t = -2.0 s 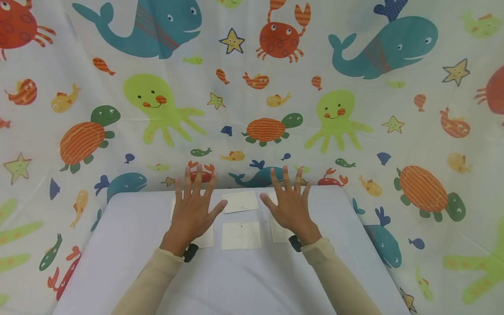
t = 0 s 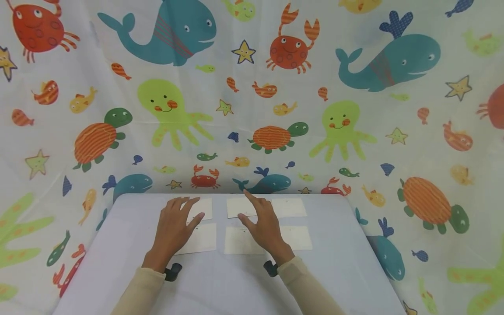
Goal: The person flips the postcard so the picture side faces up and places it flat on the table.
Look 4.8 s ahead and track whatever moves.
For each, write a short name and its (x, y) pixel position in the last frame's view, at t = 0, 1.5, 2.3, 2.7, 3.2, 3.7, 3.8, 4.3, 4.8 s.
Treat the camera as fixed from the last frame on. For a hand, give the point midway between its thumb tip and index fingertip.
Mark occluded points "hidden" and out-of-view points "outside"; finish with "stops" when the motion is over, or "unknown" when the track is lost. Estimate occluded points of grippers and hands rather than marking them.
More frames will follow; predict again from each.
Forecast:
left hand: (195, 208) (174, 224) (172, 232) (170, 236) (168, 241) (169, 243) stops
right hand: (237, 203) (213, 217) (212, 224) (211, 229) (208, 233) (205, 238) stops

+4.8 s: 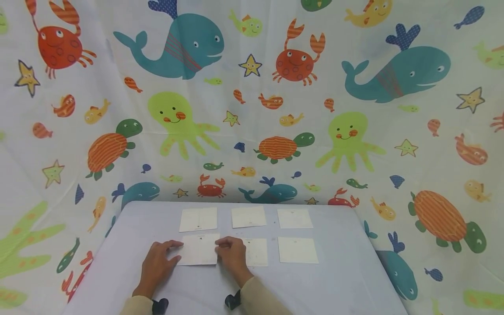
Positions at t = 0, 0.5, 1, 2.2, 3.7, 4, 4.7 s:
cream postcard with dark characters: (198, 249) (199, 247) (197, 244) (196, 236) (195, 238) (196, 242) (196, 247)
left hand: (174, 254) (173, 248) (167, 246) (165, 237) (168, 245) (168, 250) (169, 257)

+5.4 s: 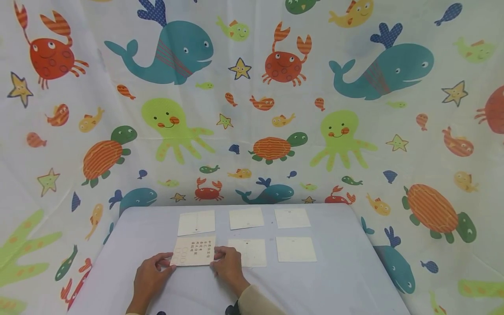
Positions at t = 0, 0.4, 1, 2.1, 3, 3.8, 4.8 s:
left hand: (167, 263) (167, 264) (167, 263) (181, 254) (201, 249) (209, 250) (216, 251)
right hand: (207, 259) (207, 259) (207, 258) (214, 253) (225, 249) (238, 247) (254, 250)

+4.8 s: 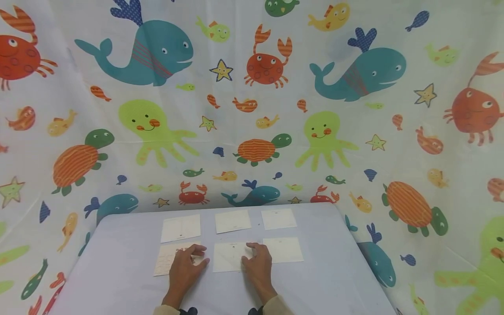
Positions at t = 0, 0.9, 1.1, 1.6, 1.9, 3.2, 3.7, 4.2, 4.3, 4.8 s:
left hand: (201, 256) (205, 261) (206, 261) (208, 262) (209, 263) (208, 263) (206, 260) (205, 259) (204, 258) (200, 257)

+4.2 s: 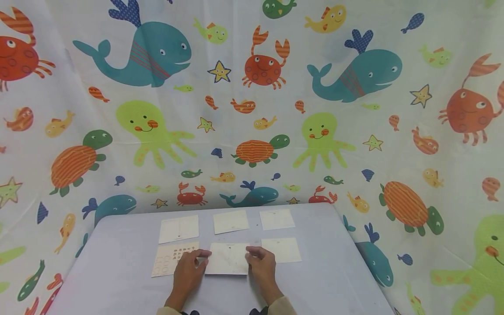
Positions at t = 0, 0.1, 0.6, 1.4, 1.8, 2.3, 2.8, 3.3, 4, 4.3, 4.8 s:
red postcard with white characters and white back: (227, 259) (227, 259) (225, 260) (223, 260) (224, 258) (224, 255) (224, 251) stops

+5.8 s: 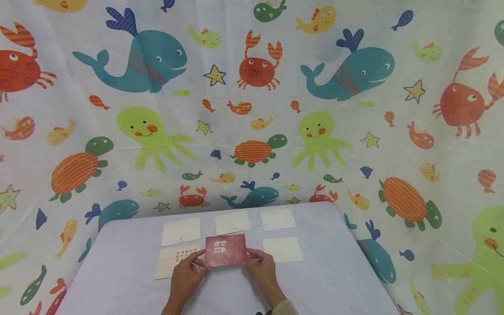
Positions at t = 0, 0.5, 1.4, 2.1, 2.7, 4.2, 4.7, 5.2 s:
left hand: (201, 261) (200, 262) (201, 266) (202, 268) (208, 264) (221, 260) (223, 261) (227, 262)
right hand: (241, 260) (239, 260) (242, 262) (244, 263) (248, 261) (257, 258) stops

